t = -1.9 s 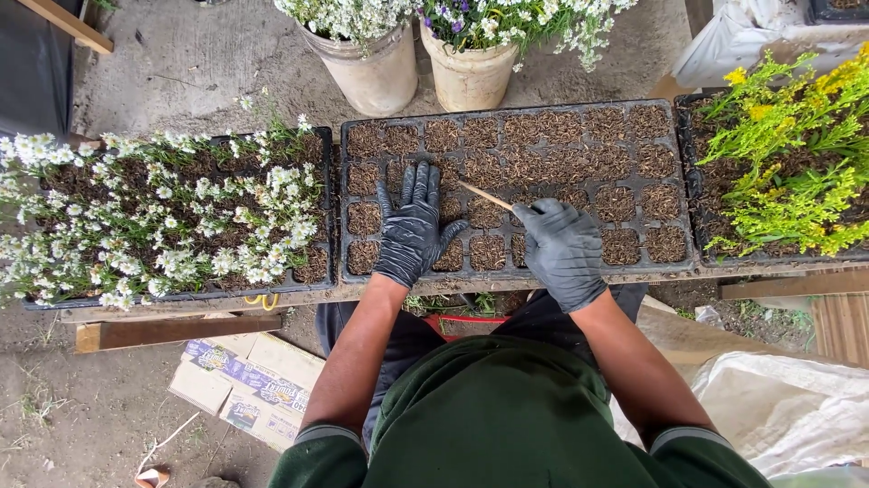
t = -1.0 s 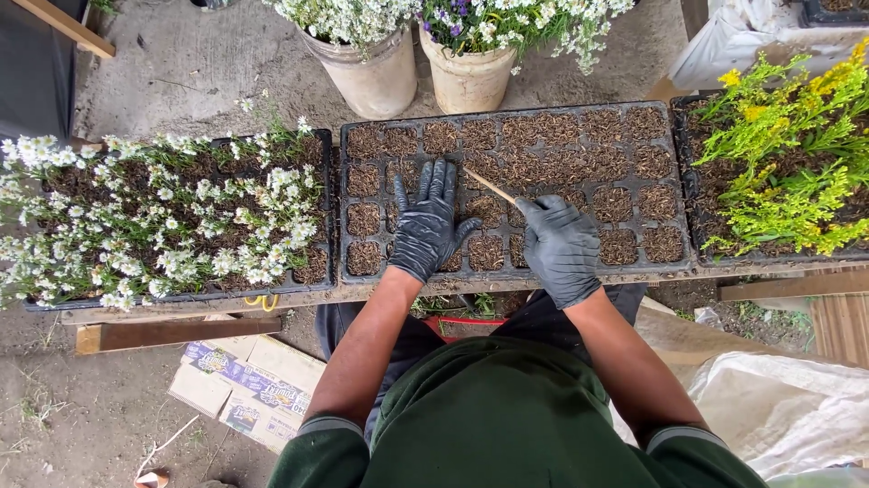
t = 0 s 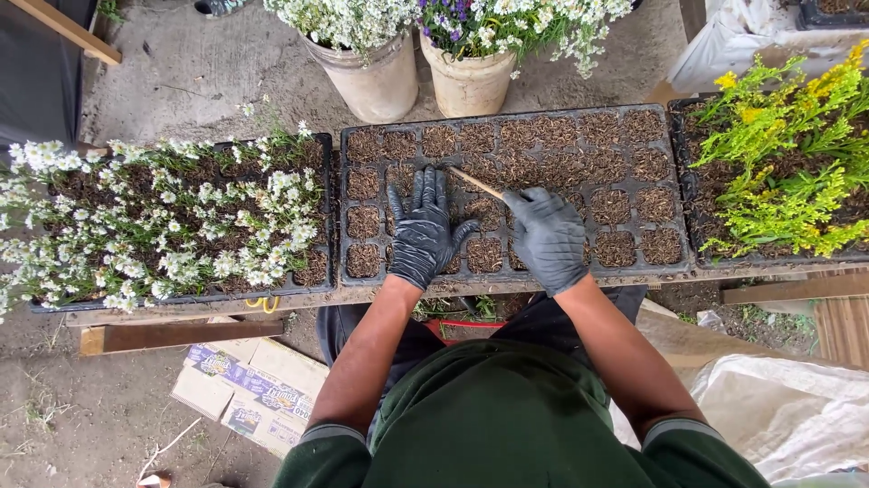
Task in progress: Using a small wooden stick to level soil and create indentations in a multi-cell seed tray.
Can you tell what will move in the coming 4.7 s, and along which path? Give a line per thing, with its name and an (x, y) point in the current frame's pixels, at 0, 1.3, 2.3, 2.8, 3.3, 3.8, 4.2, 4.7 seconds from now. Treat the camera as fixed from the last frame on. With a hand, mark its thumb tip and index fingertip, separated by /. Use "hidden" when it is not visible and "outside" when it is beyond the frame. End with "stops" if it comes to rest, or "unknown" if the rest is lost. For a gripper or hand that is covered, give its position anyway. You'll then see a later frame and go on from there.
small wooden stick: (481, 186) (513, 171) (511, 179) (497, 196) (524, 201) (532, 201) (530, 192) (522, 182)
left hand: (479, 224)/(440, 174) (489, 221)/(451, 165) (505, 225)/(474, 169) (490, 226)/(450, 172) (497, 231)/(463, 173) (520, 234)/(497, 174) stops
right hand: (523, 221)/(506, 199) (550, 213)/(536, 188) (551, 211)/(529, 189) (529, 215)/(536, 193) (569, 220)/(567, 197) (575, 232)/(566, 209) (572, 228)/(557, 206) (553, 219)/(543, 197)

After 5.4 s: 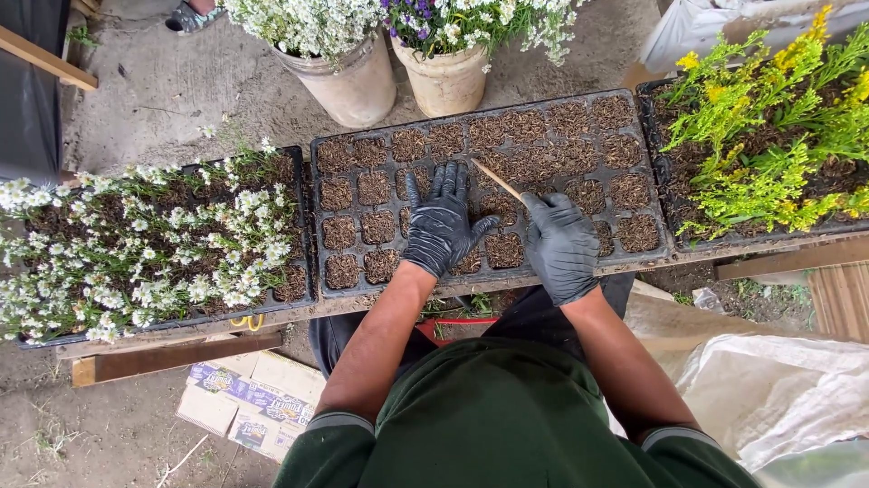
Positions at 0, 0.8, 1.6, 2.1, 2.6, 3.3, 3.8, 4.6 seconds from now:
small wooden stick: (501, 183) (496, 184) (510, 171) (522, 171) (544, 172) (542, 197) (520, 211) (535, 205)
left hand: (499, 220)/(464, 165) (498, 227)/(461, 176) (493, 228)/(457, 177) (518, 215)/(483, 158) (513, 210)/(478, 154) (519, 230)/(480, 172) (507, 234)/(470, 176) (520, 234)/(486, 175)
right hand: (529, 219)/(522, 198) (530, 216)/(516, 197) (546, 207)/(530, 185) (563, 208)/(549, 182) (579, 211)/(568, 187) (574, 238)/(560, 215) (563, 252)/(545, 225) (571, 243)/(556, 221)

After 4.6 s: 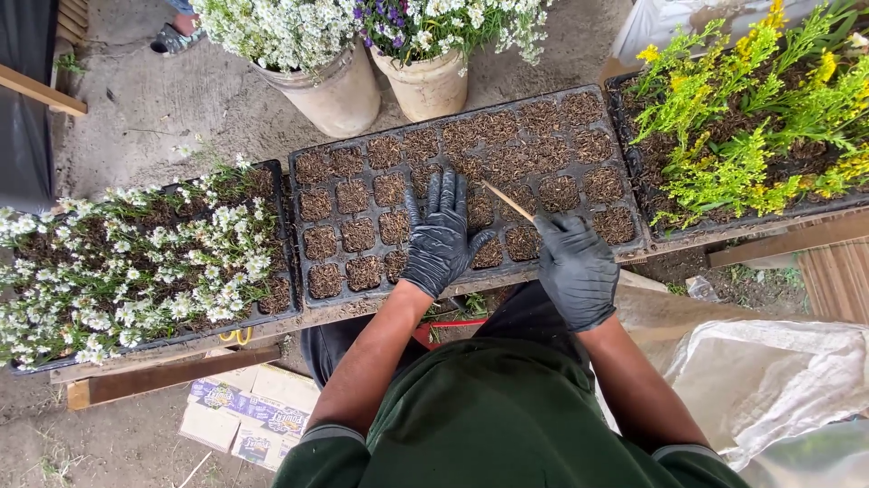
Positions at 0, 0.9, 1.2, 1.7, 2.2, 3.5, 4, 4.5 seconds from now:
small wooden stick: (511, 203) (527, 193) (523, 186) (523, 179) (552, 180) (583, 194) (586, 196) (539, 199)
left hand: (499, 233)/(462, 176) (519, 220)/(482, 164) (517, 215)/(480, 163) (518, 218)/(479, 164) (528, 222)/(493, 165) (530, 153)/(545, 124) (527, 173)/(544, 136) (495, 255)/(490, 241)
right hand: (548, 239)/(532, 217) (562, 231)/(547, 208) (562, 226)/(544, 201) (561, 216)/(546, 194) (588, 211)/(575, 190) (613, 224)/(606, 204) (616, 227)/(612, 207) (576, 229)/(564, 212)

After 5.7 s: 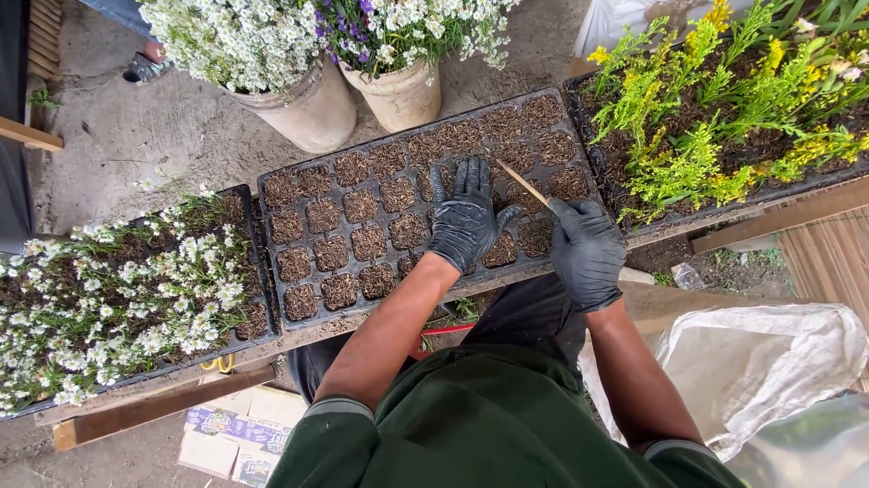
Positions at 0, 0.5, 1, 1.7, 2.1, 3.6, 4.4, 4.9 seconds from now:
small wooden stick: (525, 184) (517, 179) (497, 180) (507, 205) (510, 206) (515, 181) stops
left hand: (518, 207)/(484, 164) (519, 216)/(476, 163) (512, 221)/(472, 170) (512, 237)/(474, 185) (493, 232)/(457, 179) (510, 216)/(473, 165) (522, 214)/(486, 161) (521, 214)/(486, 162)
right hand: (562, 216)/(548, 195) (550, 207)/(539, 189) (530, 208)/(520, 190) (542, 229)/(530, 210) (546, 236)/(533, 215) (547, 210)/(536, 195) (548, 223)/(537, 205) (551, 221)/(540, 202)

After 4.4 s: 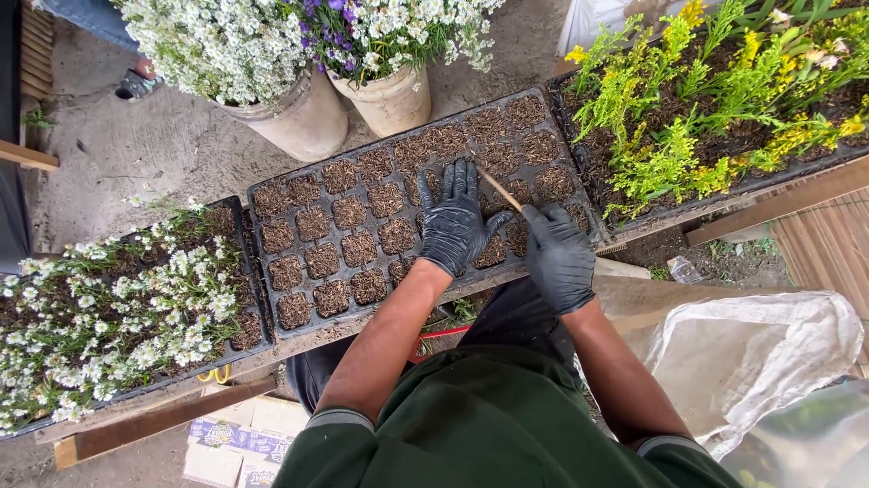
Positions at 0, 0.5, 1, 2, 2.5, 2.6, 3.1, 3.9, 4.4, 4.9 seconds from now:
small wooden stick: (501, 190) (506, 186) (536, 173) (546, 177) (573, 166) (572, 165) (544, 181) (570, 174) (548, 159) (528, 145)
left hand: (510, 214)/(472, 164) (509, 214)/(471, 164) (521, 206)/(481, 155) (540, 207)/(508, 156) (548, 204)/(519, 148) (552, 201)/(522, 148) (553, 201)/(514, 146) (574, 198)/(542, 145) (557, 205)/(532, 147) (537, 188)/(508, 135)
right hand: (535, 222)/(523, 205) (537, 220)/(527, 201) (564, 203)/(555, 184) (573, 207)/(565, 192) (596, 197)/(591, 178) (593, 197)/(588, 179) (572, 210)/(564, 192) (594, 210)/(589, 191) (571, 190)/(566, 175) (552, 177)/(547, 165)

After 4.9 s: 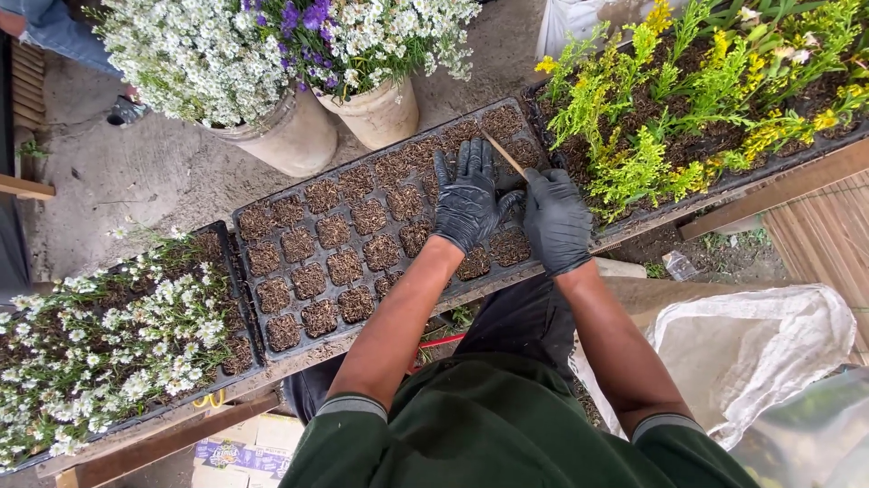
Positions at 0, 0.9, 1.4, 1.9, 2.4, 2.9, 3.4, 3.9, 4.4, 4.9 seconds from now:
small wooden stick: (506, 156) (508, 148) (532, 153) (540, 152) (510, 151) (498, 150) (473, 169) (477, 163) (478, 173) (494, 158)
left hand: (518, 197)/(487, 147) (517, 193)/(486, 145) (537, 168)/(511, 115) (543, 159)/(513, 117) (497, 174)/(451, 129) (488, 186)/(452, 138) (473, 187)/(434, 143) (473, 188)/(434, 146) (476, 188)/(437, 144) (490, 177)/(452, 134)
right hand: (532, 186)/(527, 175) (527, 176)/(523, 162) (555, 188)/(550, 173) (563, 187)/(558, 171) (537, 183)/(530, 163) (523, 181)/(516, 166) (502, 200)/(493, 188) (506, 195)/(496, 182) (509, 204)/(497, 190) (523, 196)/(515, 177)

